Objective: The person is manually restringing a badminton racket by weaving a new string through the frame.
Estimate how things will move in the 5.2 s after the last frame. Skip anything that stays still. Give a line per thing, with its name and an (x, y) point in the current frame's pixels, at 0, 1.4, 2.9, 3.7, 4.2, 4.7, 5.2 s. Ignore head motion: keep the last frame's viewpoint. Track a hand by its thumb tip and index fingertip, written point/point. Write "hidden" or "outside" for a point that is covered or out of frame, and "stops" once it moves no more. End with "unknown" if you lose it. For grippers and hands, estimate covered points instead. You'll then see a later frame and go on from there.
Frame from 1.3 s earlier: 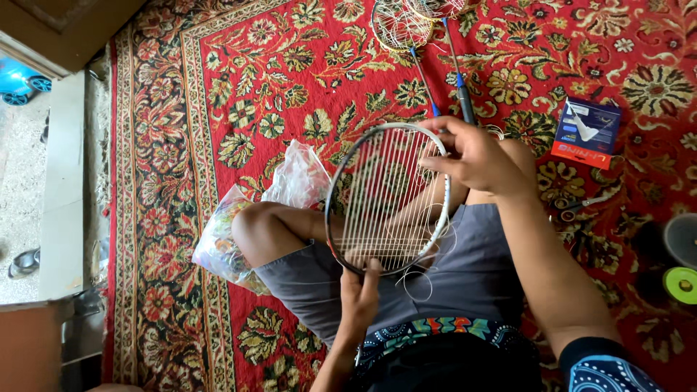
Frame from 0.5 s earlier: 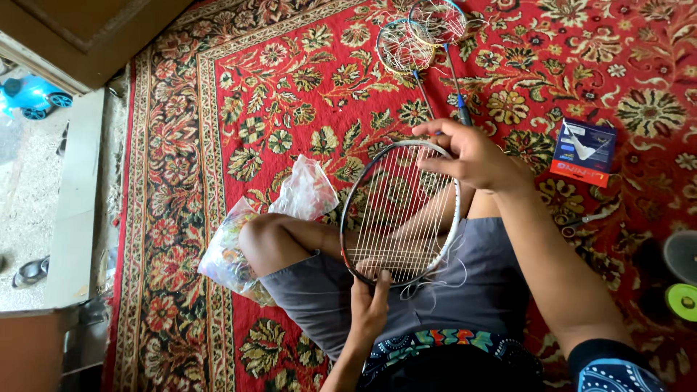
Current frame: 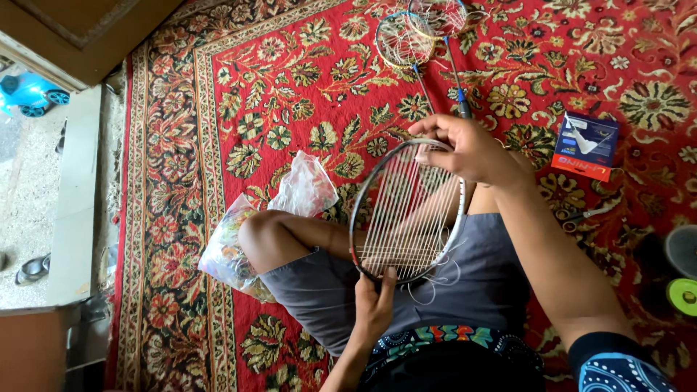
black and white badminton racket: (406, 216) (412, 228) (426, 211) (423, 210) stops
white racket string: (431, 281) (437, 285) (396, 245) (385, 243) stops
left hand: (389, 271)/(390, 275) (396, 189)/(395, 180) (386, 262)/(379, 232) (387, 267)/(380, 237) (385, 270)/(377, 238) stops
right hand: (418, 158)/(410, 135) (400, 180)/(386, 162) (394, 236)/(398, 240) (381, 234)/(391, 236) stops

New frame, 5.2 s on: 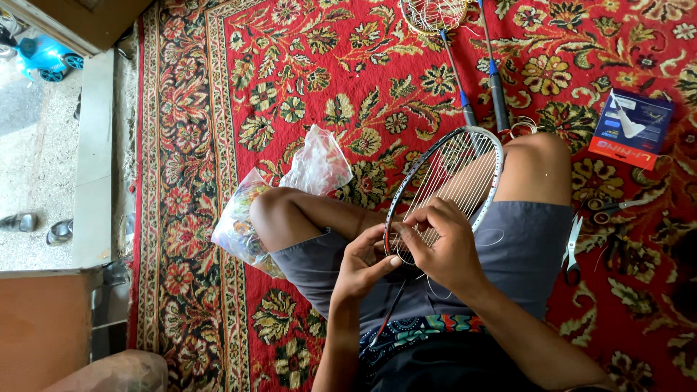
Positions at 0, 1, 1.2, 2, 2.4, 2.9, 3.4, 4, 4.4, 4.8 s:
black and white badminton racket: (442, 200) (441, 200) (443, 200) (333, 192) (365, 184) (365, 184) (387, 187) (403, 190) (416, 209) (418, 217)
white racket string: (400, 234) (400, 234) (403, 236) (454, 212) (434, 232) (427, 235) (426, 234) (434, 245) (484, 251) (490, 263)
left hand: (398, 259)/(390, 227) (399, 259)/(387, 217) (399, 261)/(370, 209) (272, 178)/(291, 195) (297, 168)/(311, 182) (294, 166)/(310, 181) (313, 170)/(329, 180) (337, 171)/(340, 151) (359, 186)/(361, 168) (357, 190)/(361, 172)
right hand: (394, 225)/(407, 227) (396, 225)/(406, 229) (397, 229)/(405, 218) (623, 176)/(630, 186) (435, 214)/(436, 213) (429, 226)/(428, 223) (435, 221)/(441, 204) (435, 215)/(444, 184) (460, 175)/(466, 124) (454, 177)/(453, 135)

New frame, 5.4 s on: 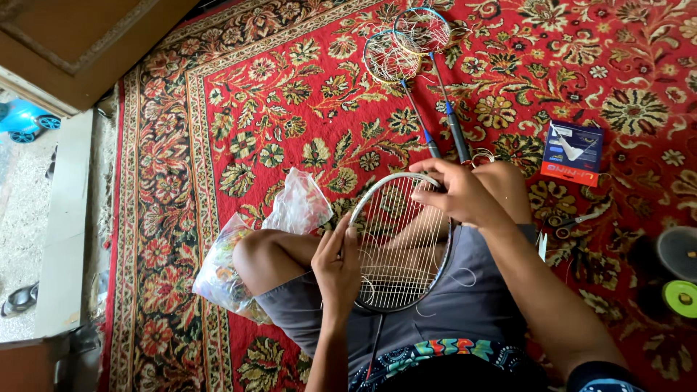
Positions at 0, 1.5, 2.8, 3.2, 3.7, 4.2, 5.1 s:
black and white badminton racket: (400, 246) (413, 251) (422, 238) (419, 236) (422, 236) (426, 236) (427, 232)
white racket string: (460, 278) (453, 292) (374, 259) (372, 266) (372, 268) (376, 267) (372, 274)
left hand: (351, 229)/(350, 213) (372, 232)/(369, 214) (368, 265)/(362, 242) (376, 270)/(372, 245) (379, 272)/(375, 248) (382, 272)/(379, 248) (378, 279)/(377, 256)
right hand: (417, 200)/(412, 167) (402, 198)/(392, 179) (386, 265)/(378, 266) (382, 252)/(383, 255) (383, 252)/(387, 258) stops

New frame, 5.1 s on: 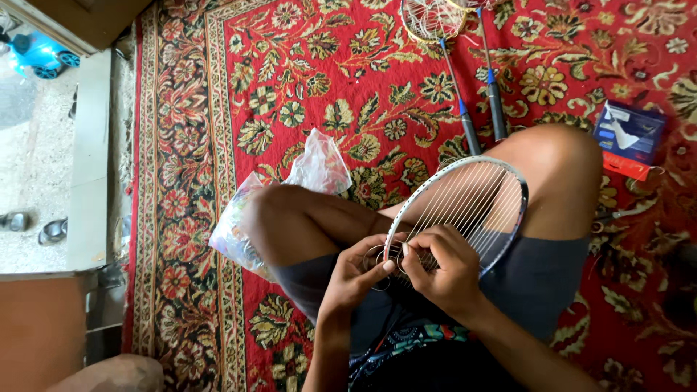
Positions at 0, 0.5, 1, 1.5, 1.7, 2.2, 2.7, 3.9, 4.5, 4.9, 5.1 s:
black and white badminton racket: (454, 222) (457, 217) (463, 216) (468, 216) (468, 215) (460, 214) (408, 218) (387, 204) (354, 193) (376, 194) (384, 194)
white racket string: (390, 259) (393, 258) (397, 257) (404, 256) (404, 255) (398, 254) (376, 291) (422, 275) (437, 242) (438, 255) (437, 251)
left hand: (395, 264)/(396, 240) (396, 265)/(396, 241) (405, 261)/(404, 236) (408, 260)/(406, 234) (409, 259)/(407, 233) (405, 264)/(402, 239) (386, 178)/(401, 164) (325, 175)/(332, 195) (287, 175)/(293, 201) (314, 168)/(319, 190) (320, 167)/(326, 187)
right hand: (406, 243)/(411, 251) (412, 243)/(417, 250) (418, 240)/(422, 249) (422, 238)/(427, 246) (422, 236)/(425, 245) (417, 236)/(416, 237) (409, 285)/(401, 285) (485, 226)/(482, 242) (539, 181)/(550, 157) (444, 232)/(434, 230) (446, 227)/(442, 230)

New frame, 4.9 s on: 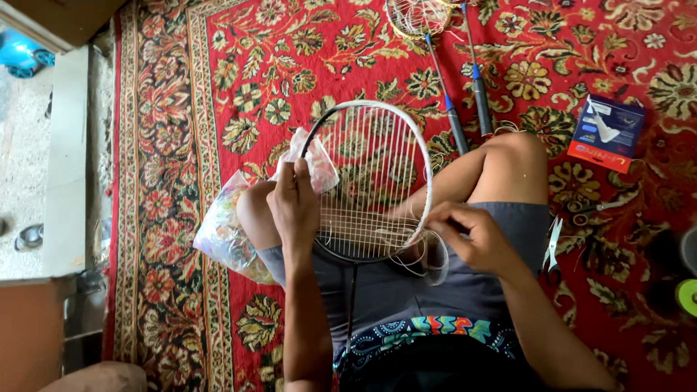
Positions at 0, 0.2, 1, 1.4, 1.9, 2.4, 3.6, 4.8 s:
black and white badminton racket: (364, 188) (372, 189) (355, 186) (355, 184) (346, 185) (334, 184) (323, 182) (361, 183)
white racket string: (427, 250) (426, 246) (418, 251) (432, 222) (407, 230) (439, 188) (449, 184) (432, 223)
left hand: (298, 162)/(305, 185) (305, 161)/(312, 183) (288, 164)/(298, 183) (285, 163)/(298, 180) (278, 166)/(289, 182) (271, 166)/(279, 187) (266, 171)/(273, 186) (295, 162)/(301, 178)
right hand: (433, 227)/(423, 225) (434, 221)/(431, 224) (448, 204)/(451, 203) (461, 201)/(455, 199) (453, 212)/(433, 193) (504, 167)/(505, 168) (500, 176)/(519, 201) (470, 194)/(443, 194)

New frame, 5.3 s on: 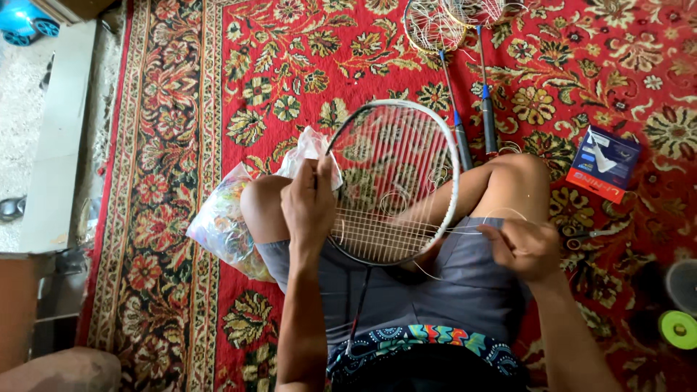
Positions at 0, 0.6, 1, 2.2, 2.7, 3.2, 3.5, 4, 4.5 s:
black and white badminton racket: (388, 189) (373, 172) (326, 132) (317, 149) (385, 151) (375, 164) (386, 176) (391, 177) (400, 184)
white racket string: (474, 229) (456, 234) (487, 212) (444, 209) (422, 233) (451, 226) (441, 241) (446, 241) (450, 248)
left hand: (322, 160)/(324, 176) (361, 259)/(361, 264) (329, 213)/(329, 223) (337, 215)/(341, 234) (383, 222)/(384, 242) (363, 229)/(376, 229) (367, 237)/(384, 242) (370, 240)/(385, 249) (379, 250)/(395, 258)
right hand: (477, 225)/(510, 250) (531, 195)/(520, 204) (471, 218)/(468, 217) (551, 183)/(550, 179) (434, 234)/(423, 229) (473, 198)/(476, 204) (452, 212)/(452, 214) (445, 215)/(447, 217) (447, 220)/(449, 206)

